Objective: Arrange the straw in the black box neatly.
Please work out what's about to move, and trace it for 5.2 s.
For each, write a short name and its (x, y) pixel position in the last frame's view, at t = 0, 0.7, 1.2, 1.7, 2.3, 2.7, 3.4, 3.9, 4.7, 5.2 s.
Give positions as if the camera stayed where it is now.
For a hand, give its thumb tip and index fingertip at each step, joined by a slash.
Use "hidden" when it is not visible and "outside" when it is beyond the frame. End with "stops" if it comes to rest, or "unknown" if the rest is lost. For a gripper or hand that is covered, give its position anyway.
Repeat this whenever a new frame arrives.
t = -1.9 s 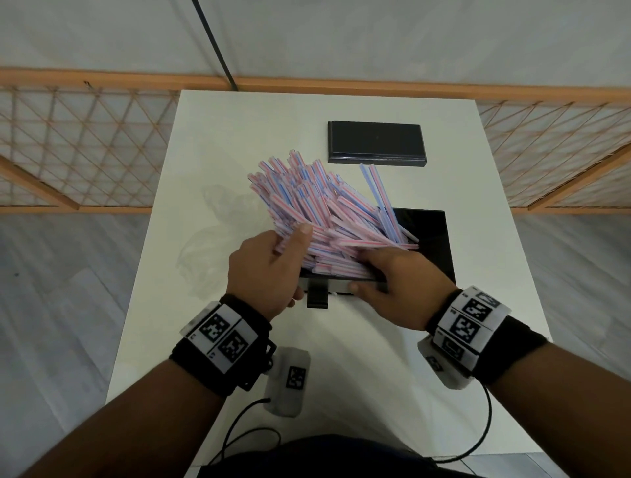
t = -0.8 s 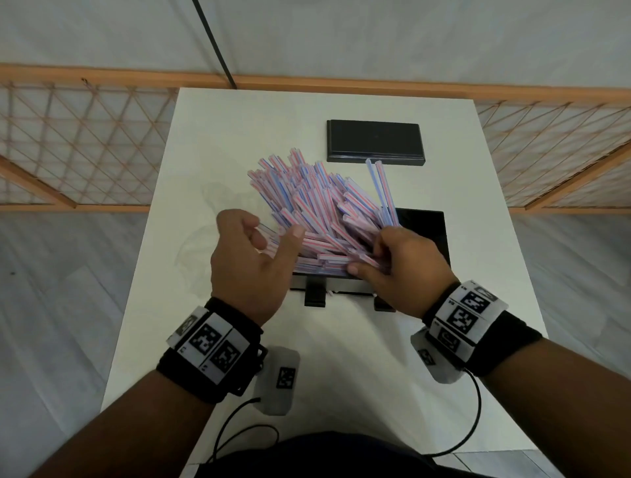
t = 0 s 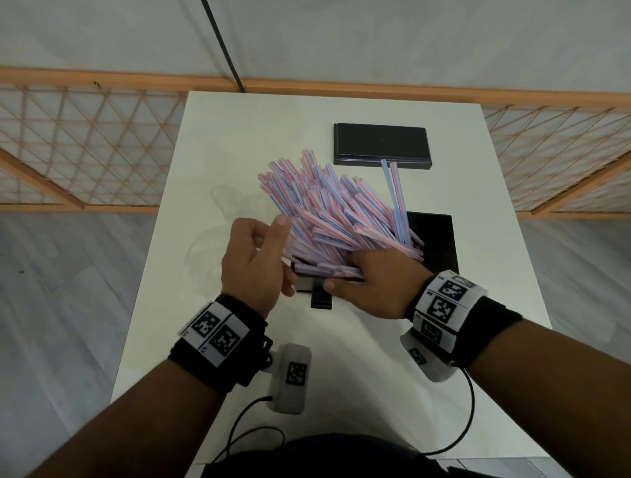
left hand: (286, 212)/(276, 237) (304, 215)/(293, 253) (315, 219)/(290, 237) (301, 203)/(305, 201) (310, 217)/(296, 221) (295, 207)/(298, 230) (285, 203)/(301, 211) (310, 209)/(303, 211) (302, 200)/(299, 208) (272, 204)/(303, 203)
right hand: (325, 282)/(353, 281) (331, 300)/(331, 268) (339, 292)/(358, 257) (335, 293)/(351, 282) (322, 289)/(328, 271) (314, 276)/(336, 257) (339, 290)/(357, 276) (315, 286)/(324, 267) (319, 285)/(344, 273) (302, 279)/(311, 260)

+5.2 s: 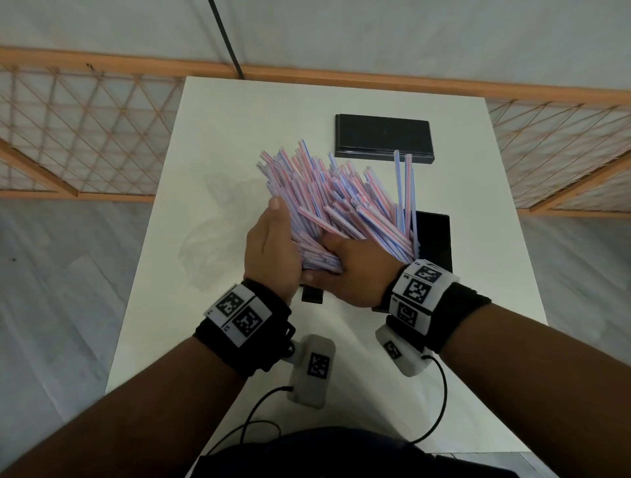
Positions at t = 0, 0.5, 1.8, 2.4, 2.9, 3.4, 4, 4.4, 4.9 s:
left hand: (272, 197)/(304, 197) (278, 207)/(264, 200) (298, 186)/(288, 196) (289, 200)/(299, 197) (315, 212)/(313, 205) (331, 220)/(291, 209) (331, 240)/(311, 219) (326, 231)/(308, 223) (328, 223)/(308, 213)
right hand: (301, 275)/(311, 254) (305, 267)/(328, 231) (297, 275)/(317, 270) (297, 284)/(316, 273) (285, 286)/(301, 271) (297, 291)/(317, 246) (354, 301)/(380, 291) (335, 290)/(367, 282) (325, 291)/(341, 262)

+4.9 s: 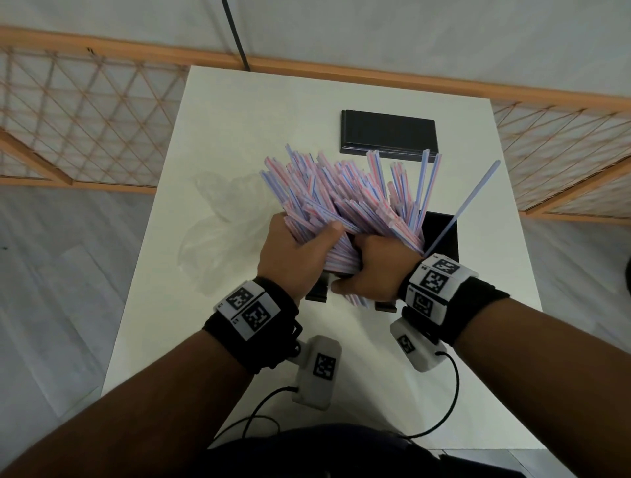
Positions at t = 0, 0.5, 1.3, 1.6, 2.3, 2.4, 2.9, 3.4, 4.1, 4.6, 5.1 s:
left hand: (338, 218)/(315, 208) (336, 206)/(322, 193) (330, 217)/(316, 205) (332, 219)/(316, 203) (336, 219)/(317, 209) (339, 214)/(313, 205) (344, 209)/(315, 194) (346, 208)/(314, 196) (325, 216)/(316, 200) (336, 213)/(313, 198) (336, 203)/(321, 190)
right hand: (331, 287)/(346, 258) (328, 288)/(322, 243) (342, 289)/(369, 279) (336, 282)/(361, 271) (337, 282)/(356, 262) (336, 282)/(356, 270) (323, 286)/(321, 234) (312, 274)/(331, 234) (326, 282)/(351, 272) (313, 298)/(324, 272) (307, 285)/(308, 249)

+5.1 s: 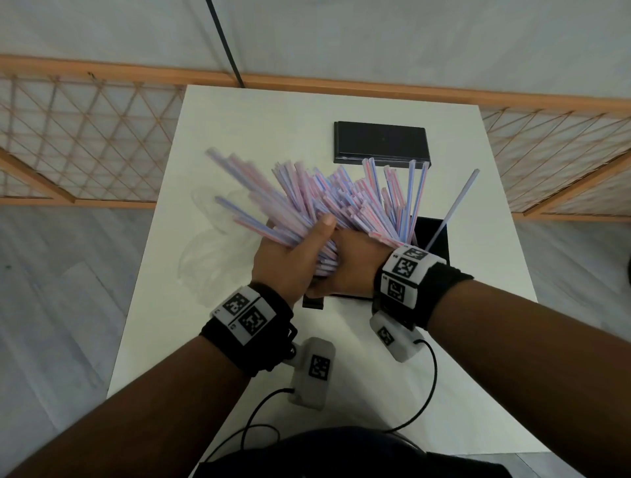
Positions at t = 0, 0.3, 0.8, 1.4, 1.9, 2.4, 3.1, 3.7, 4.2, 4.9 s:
bunch of pink and blue straws: (325, 214) (327, 215) (336, 221) stops
single striped straw: hidden hidden hidden hidden hidden hidden (298, 302) (289, 322) (287, 326) (356, 302)
left hand: (328, 213)/(313, 201) (337, 227)/(323, 221) (331, 265)/(323, 248) (303, 306)/(287, 289) (295, 292)/(286, 283) (295, 295)/(289, 292) (296, 297)/(296, 312) (296, 306)/(292, 317) (295, 309)/(290, 325) (377, 306)/(377, 310)
right hand: (303, 293)/(303, 258) (315, 296)/(329, 252) (343, 303)/(357, 280) (334, 293)/(354, 278) (337, 290)/(353, 280) (378, 312)/(390, 310) (406, 292)/(399, 288) (406, 288)/(403, 285) (406, 288)/(401, 284) (420, 301)/(407, 286)

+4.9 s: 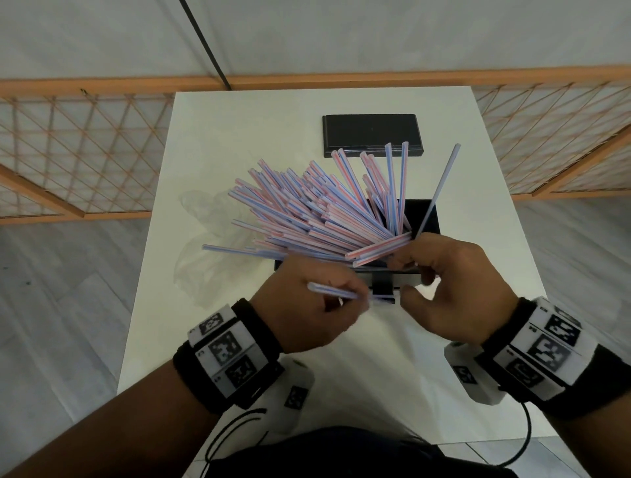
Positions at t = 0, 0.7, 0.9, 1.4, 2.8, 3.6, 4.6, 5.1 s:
bunch of pink and blue straws: (319, 212) (319, 212) (319, 212) (319, 212) (321, 210) (325, 217) (309, 220) (311, 222)
single striped straw: (340, 293) (354, 242) (354, 252) (365, 248) hidden hidden hidden hidden
single striped straw: (381, 298) (356, 295) (360, 295) hidden hidden hidden hidden hidden
left hand: (362, 296)/(362, 300) (305, 332)/(322, 317) (307, 329)/(326, 306) (351, 303)/(355, 297) (273, 184)/(276, 220) (278, 192)/(266, 205) (271, 185)/(267, 209) (252, 186)/(266, 200)
right hand: (406, 288)/(392, 274) (381, 248)/(378, 230) (412, 257)/(402, 245) (401, 288)/(393, 283) (343, 236)/(358, 237) (394, 227)/(420, 193) (354, 214)/(354, 209) (389, 231)/(384, 212)

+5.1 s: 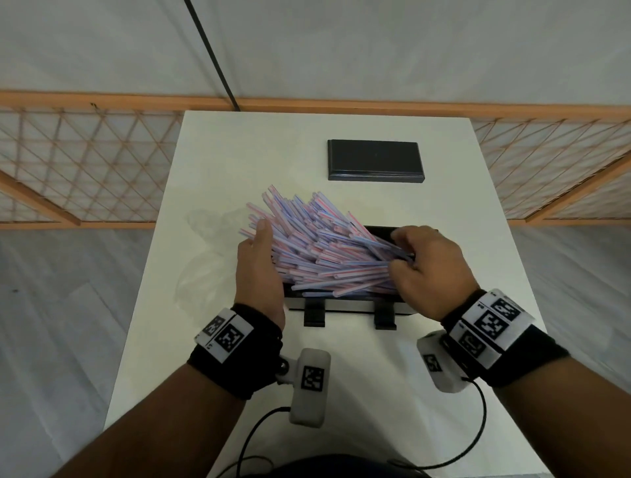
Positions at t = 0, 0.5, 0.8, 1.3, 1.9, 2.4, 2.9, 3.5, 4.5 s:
left hand: (264, 213)/(275, 224) (270, 211)/(261, 222) (283, 217)/(280, 215) (291, 229)/(289, 277) (266, 214)/(277, 266) (268, 211)/(281, 234) (271, 209)/(279, 223) (246, 221)/(247, 222) (266, 206)/(270, 218)
right hand: (396, 261)/(390, 241) (366, 244)/(356, 237) (380, 262)/(382, 255) (333, 295)/(358, 279) (329, 291)/(355, 268) (333, 291)/(367, 275) (316, 290)/(344, 276) (305, 298)/(330, 281) (315, 298)/(335, 280)

